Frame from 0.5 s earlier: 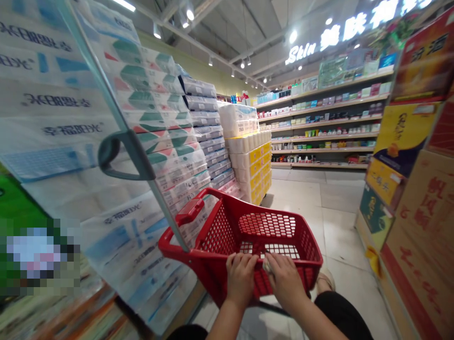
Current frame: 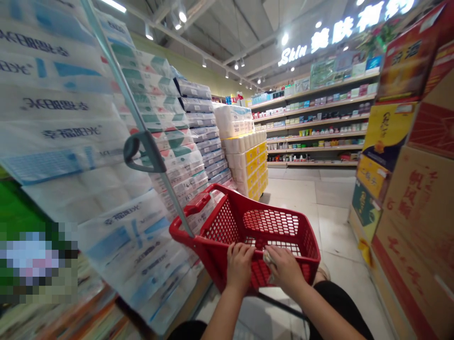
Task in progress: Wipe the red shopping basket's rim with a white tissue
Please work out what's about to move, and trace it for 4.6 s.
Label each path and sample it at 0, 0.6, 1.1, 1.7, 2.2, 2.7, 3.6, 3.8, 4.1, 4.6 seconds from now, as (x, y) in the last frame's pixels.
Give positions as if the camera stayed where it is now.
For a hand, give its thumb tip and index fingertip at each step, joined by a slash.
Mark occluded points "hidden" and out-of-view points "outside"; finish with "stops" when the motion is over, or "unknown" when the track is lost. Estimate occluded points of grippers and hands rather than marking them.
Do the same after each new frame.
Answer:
crumpled white tissue: (267, 257) (262, 261) (264, 259) (261, 258) (270, 260) (269, 260) (260, 260) (271, 271) (269, 271) (273, 277)
right hand: (272, 261)/(264, 248) (270, 265)/(262, 252) (267, 263)/(263, 261) (266, 259)/(263, 261) (274, 262)/(270, 263) (271, 261)/(267, 264) (266, 264)/(262, 247) (273, 267)/(267, 250) (274, 267)/(268, 250) (280, 274)/(269, 260)

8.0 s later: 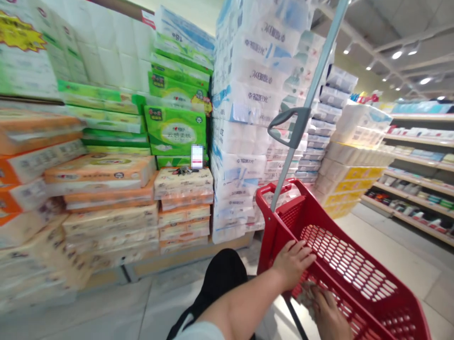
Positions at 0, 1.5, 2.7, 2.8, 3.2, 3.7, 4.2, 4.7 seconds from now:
red wheeled shopping basket: (333, 266) (316, 242) (316, 239) (316, 240) (313, 236) (312, 233) (312, 238) (314, 238)
crumpled white tissue: (309, 297) (316, 296) (321, 285) (322, 284) (321, 277) (320, 284) (324, 288) (336, 301)
left hand: (307, 269)/(315, 257) (304, 260)/(315, 250) (304, 259)/(314, 250) (303, 258)/(314, 250) (302, 257)/(315, 249) (306, 257)/(317, 249) (305, 261)/(318, 253) (324, 276)/(339, 268)
right hand: (319, 306)/(308, 290) (322, 302)/(319, 295) (329, 292)/(325, 289) (329, 290)/(325, 285) (327, 283)/(324, 281) (327, 291)/(325, 289) (331, 294)/(329, 292) (347, 310)/(343, 303)

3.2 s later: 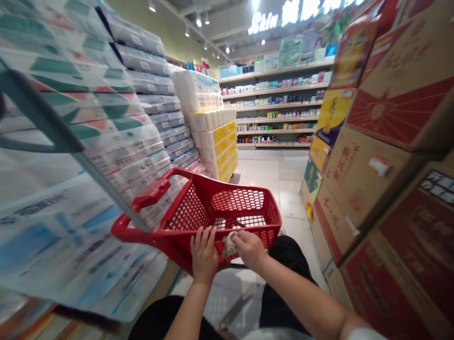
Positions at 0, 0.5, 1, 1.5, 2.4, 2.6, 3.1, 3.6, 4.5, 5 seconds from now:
crumpled white tissue: (230, 244) (234, 246) (237, 245) (247, 244) (254, 242) (254, 242) (260, 243) (261, 244) (268, 247) (271, 246)
left hand: (211, 244)/(216, 228) (213, 242)/(216, 227) (215, 246)/(219, 228) (231, 240)/(236, 224) (234, 238)/(237, 225) (233, 240)/(237, 226) (232, 240)/(236, 227) (233, 242)/(239, 228) (246, 244)/(252, 230) (246, 244)/(251, 230)
right hand: (235, 244)/(233, 243) (239, 246)/(238, 245) (242, 245)/(241, 244) (253, 243)/(250, 240) (259, 243)/(257, 239) (261, 243)/(257, 238) (265, 242)/(264, 238) (268, 243)/(267, 240) (274, 248)/(273, 244) (277, 245)/(277, 243)

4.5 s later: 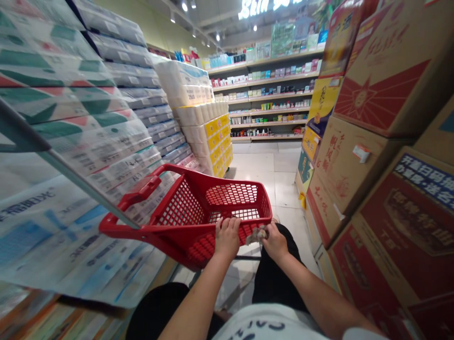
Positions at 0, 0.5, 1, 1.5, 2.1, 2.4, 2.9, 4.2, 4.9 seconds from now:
red wheeled shopping basket: (201, 214) (201, 215) (203, 216) (211, 209) (214, 201) stops
crumpled white tissue: (258, 234) (261, 233) (258, 229) (258, 232) (246, 233) (236, 225) (244, 229) (240, 233) (240, 231)
left hand: (236, 232)/(241, 219) (236, 233)/(241, 220) (238, 239)/(243, 224) (235, 237)/(241, 225) (227, 231)/(232, 219) (227, 225)/(230, 216) (226, 225)/(229, 212) (227, 234)/(232, 215) (227, 234)/(232, 215)
right hand: (263, 235)/(263, 231) (266, 232)/(266, 230) (264, 226)/(258, 220) (262, 233)/(259, 226) (251, 231)/(248, 225) (240, 224)/(237, 220) (252, 230)/(241, 219) (238, 246)/(233, 240) (241, 241)/(234, 239)

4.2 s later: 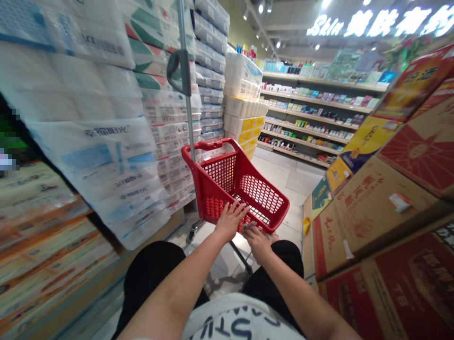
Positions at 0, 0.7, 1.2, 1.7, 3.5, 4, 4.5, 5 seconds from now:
crumpled white tissue: (248, 227) (247, 225) (243, 227) (242, 229) hidden (232, 220) (231, 216) (228, 217)
left hand: (238, 222)/(248, 208) (237, 222)/(248, 208) (238, 223)/(248, 208) (235, 221)/(247, 207) (228, 214)/(236, 200) (225, 212)/(235, 200) (225, 210)/(232, 198) (221, 210)/(229, 197)

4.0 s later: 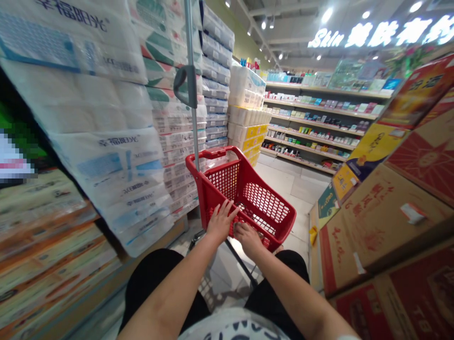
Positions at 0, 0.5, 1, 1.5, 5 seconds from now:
left hand: (229, 219)/(239, 207) (229, 217)/(236, 205) (225, 217)/(233, 204) (224, 217)/(232, 203) (218, 213)/(228, 201)
right hand: (235, 235)/(233, 235) (235, 232)/(232, 230) (230, 230)/(229, 229) (229, 229)/(226, 228) (223, 232)/(219, 229)

